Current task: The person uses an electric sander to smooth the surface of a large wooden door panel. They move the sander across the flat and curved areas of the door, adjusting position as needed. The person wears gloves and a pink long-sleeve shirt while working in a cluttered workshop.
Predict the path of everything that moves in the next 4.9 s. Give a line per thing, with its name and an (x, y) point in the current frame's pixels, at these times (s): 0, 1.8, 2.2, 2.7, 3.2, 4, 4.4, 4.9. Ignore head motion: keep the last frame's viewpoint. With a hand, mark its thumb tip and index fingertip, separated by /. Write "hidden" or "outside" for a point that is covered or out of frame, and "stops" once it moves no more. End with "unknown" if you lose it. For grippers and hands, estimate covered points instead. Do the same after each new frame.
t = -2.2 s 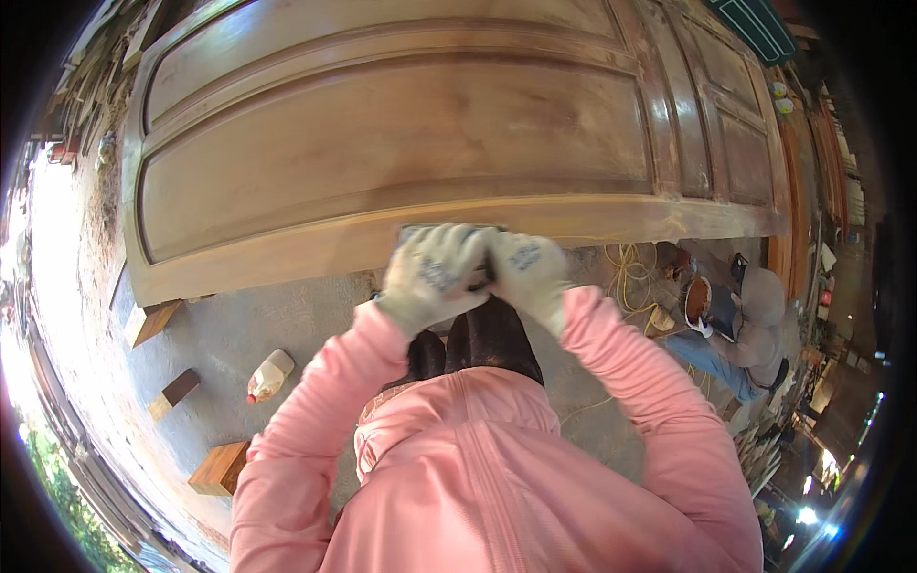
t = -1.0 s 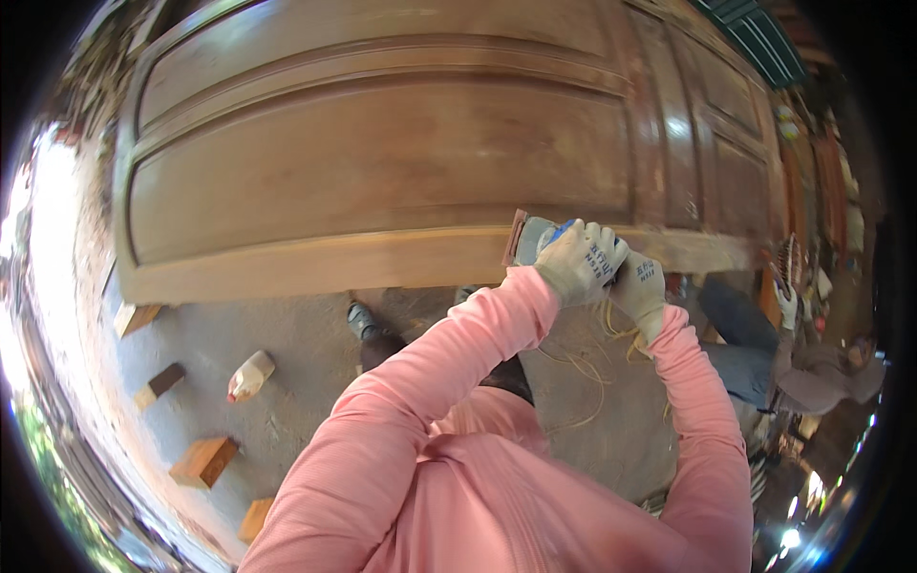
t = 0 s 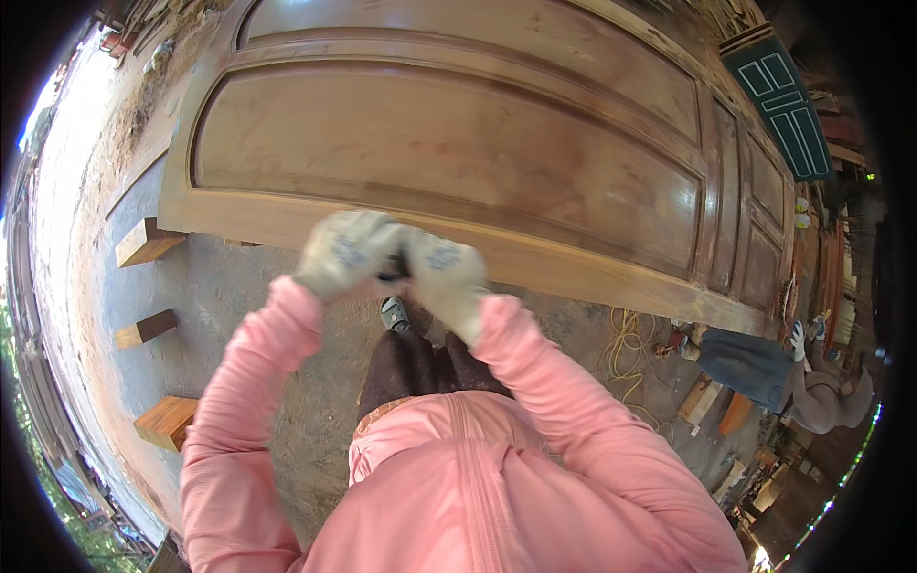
blue and gray electric sander: (384, 264) (573, 258) (555, 248) (354, 217) (421, 223) (500, 212) (287, 202) (261, 230)
left hand: (396, 279)/(398, 234) (601, 296)/(612, 265) (596, 284)/(600, 248) (361, 230)/(359, 189) (434, 241)/(438, 196) (502, 231)/(513, 196) (299, 217)/(295, 176) (276, 247)/(268, 209)
right hand: (407, 266)/(412, 245) (585, 286)/(600, 272) (582, 271)/(594, 258) (372, 221)/(379, 203) (436, 233)/(448, 211) (503, 224)/(520, 210) (307, 207)/(315, 190) (283, 230)/(285, 220)

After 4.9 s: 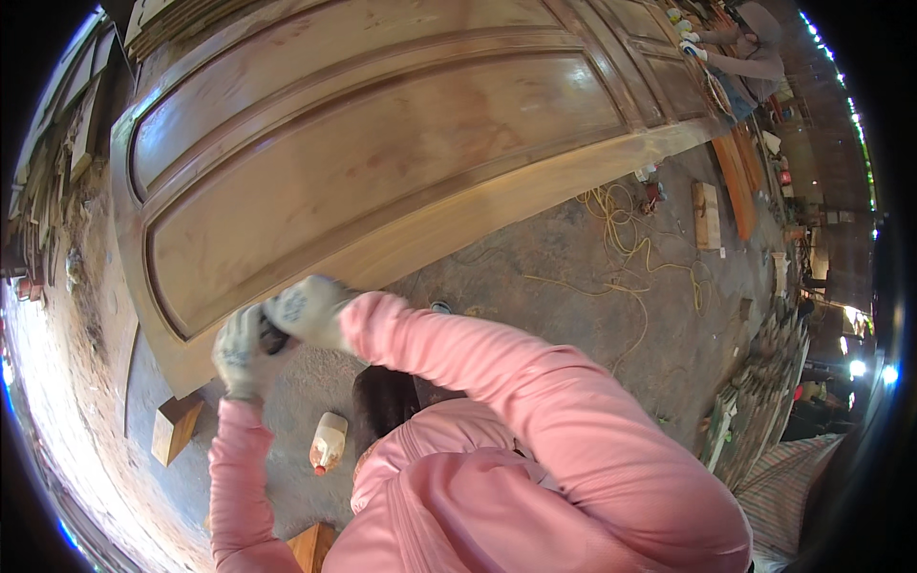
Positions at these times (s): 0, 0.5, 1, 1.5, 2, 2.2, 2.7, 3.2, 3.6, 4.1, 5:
blue and gray electric sander: (271, 331) (520, 201) (359, 284) (183, 391) (288, 308) (284, 311) (152, 347) (198, 378) (192, 365) (207, 381) (188, 379)
left hand: (294, 335)/(265, 307) (564, 210)/(549, 185) (395, 294)/(367, 260) (197, 394)/(168, 369) (320, 314)/(296, 290) (305, 305)/(291, 297) (136, 333)/(133, 326) (195, 379)/(188, 373) (192, 367)/(188, 361) (193, 382)/(188, 376) (183, 372)/(180, 372)
right hand: (289, 318)/(285, 310) (545, 208)/(550, 191) (393, 283)/(388, 256) (200, 373)/(191, 362) (327, 311)/(313, 289) (322, 314)/(311, 292) (161, 347)/(152, 320) (233, 405)/(223, 366) (226, 398)/(230, 372) (243, 411)/(250, 390) (224, 401)/(227, 381)

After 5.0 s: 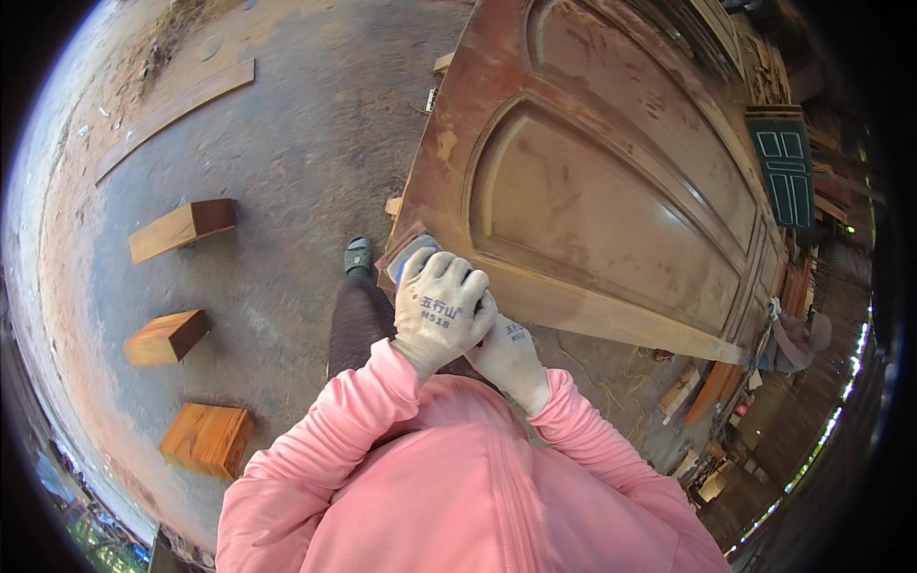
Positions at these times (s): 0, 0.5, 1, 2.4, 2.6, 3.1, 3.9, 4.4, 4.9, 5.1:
blue and gray electric sander: (434, 284) (411, 276) (419, 281) (468, 293) (465, 293) (486, 301) (438, 285) (428, 277) (446, 282) (430, 267)
left hand: (495, 300)/(485, 294) (471, 291)/(459, 283) (475, 289)/(467, 283) (525, 320)/(515, 305) (531, 315)/(520, 302) (533, 318)/(522, 307) (485, 290)/(478, 284) (487, 289)/(475, 281) (494, 291)/(485, 284) (490, 284)/(480, 276)
right hand: (467, 339)/(477, 318) (455, 327)/(462, 291) (460, 329)/(465, 288) (496, 339)/(501, 304) (502, 338)/(508, 302) (505, 340)/(512, 304) (477, 324)/(482, 284) (474, 315)/(477, 274) (476, 313)/(482, 280) (475, 316)/(477, 283)

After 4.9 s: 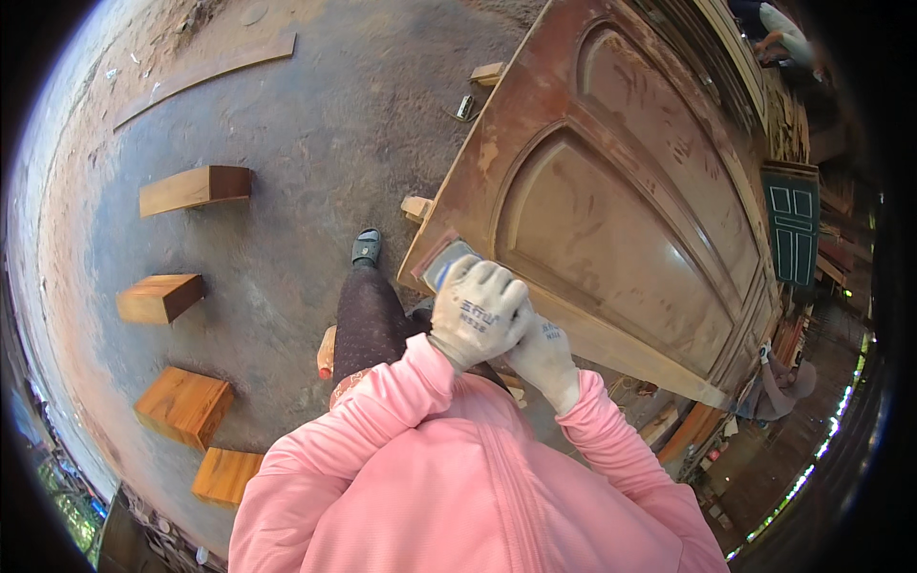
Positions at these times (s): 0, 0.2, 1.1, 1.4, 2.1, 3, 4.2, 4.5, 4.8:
blue and gray electric sander: (467, 286) (454, 270) (458, 307) (433, 302) (484, 312) (503, 115) (489, 146) (431, 276) (471, 177)
left hand: (515, 302)/(507, 294) (512, 295)/(504, 286) (497, 324)/(489, 315) (483, 323)/(479, 319) (532, 334)/(526, 323) (543, 99)/(538, 81) (529, 120)/(528, 106) (465, 271)/(468, 255) (511, 153)/(509, 140)
right hand: (489, 321)/(498, 290) (488, 323)/(495, 292) (485, 342)/(489, 305) (475, 343)/(482, 301) (503, 348)/(516, 323) (474, 133)/(501, 123) (455, 156)/(496, 145) (402, 295)/(462, 266) (447, 188)/(498, 171)

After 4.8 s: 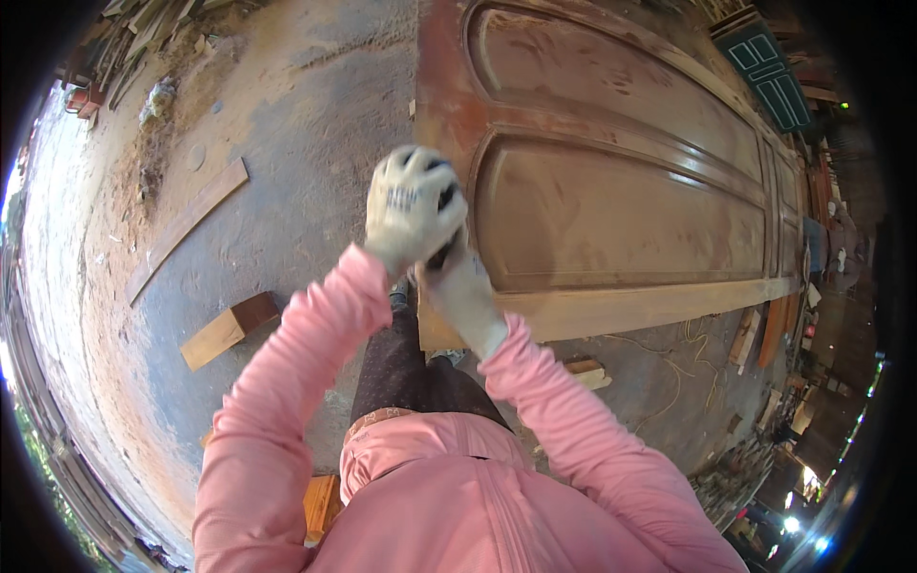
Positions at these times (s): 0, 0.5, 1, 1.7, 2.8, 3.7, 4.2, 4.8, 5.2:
blue and gray electric sander: (433, 236) (434, 209) (424, 265) (436, 252) (451, 263) (441, 255) (434, 203) (453, 216) (444, 172)
left hand: (452, 199)/(446, 188) (455, 167)/(448, 154) (446, 230)/(444, 219) (454, 201)/(449, 189) (467, 206)/(460, 198) (462, 195)/(456, 183) (453, 166)/(448, 156) (469, 167)/(465, 159) (470, 137)/(465, 127)
right hand: (420, 255)/(457, 213) (419, 226)/(456, 193) (416, 287)/(451, 241) (421, 256)/(452, 220) (437, 266)/(464, 228) (421, 251)/(456, 225) (425, 229)/(453, 200) (449, 229)/(471, 206) (435, 198)/(467, 167)

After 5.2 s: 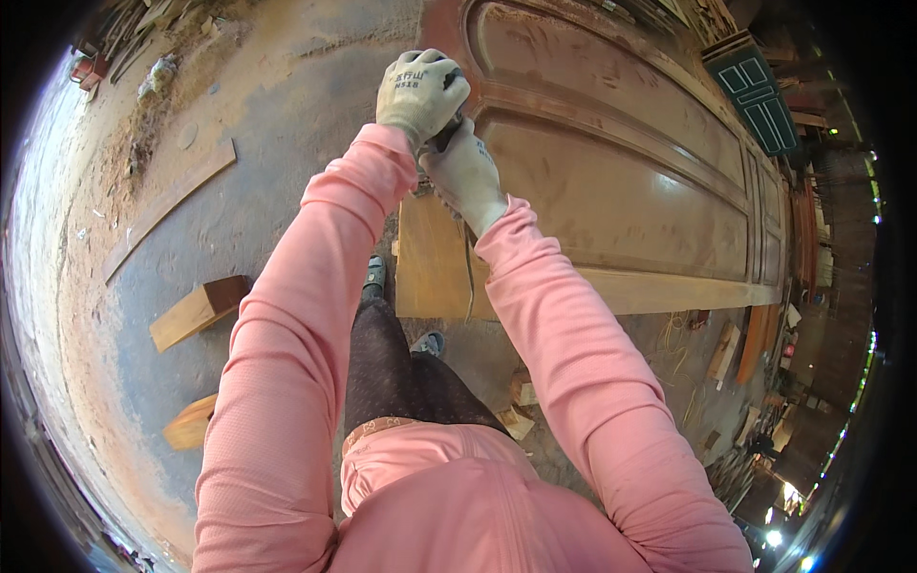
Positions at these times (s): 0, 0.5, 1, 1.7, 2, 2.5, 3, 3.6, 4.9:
blue and gray electric sander: (434, 133) (432, 199) (431, 156) (447, 298) (425, 200) (453, 296) (435, 110) (464, 227) (473, 155)
left hand: (462, 99)/(458, 93) (455, 129)/(447, 123) (456, 125)/(452, 117) (470, 261)/(466, 247) (446, 147)/(442, 139) (487, 262)/(479, 249) (459, 69)/(454, 66) (512, 225)/(499, 219) (515, 164)/(505, 155)
right hand: (423, 157)/(456, 133) (420, 193)/(448, 167) (421, 185)/(447, 162) (439, 317)/(474, 272) (414, 216)/(447, 177) (446, 316)/(474, 269) (427, 128)/(456, 117) (469, 266)/(486, 249) (459, 192)/(464, 188)

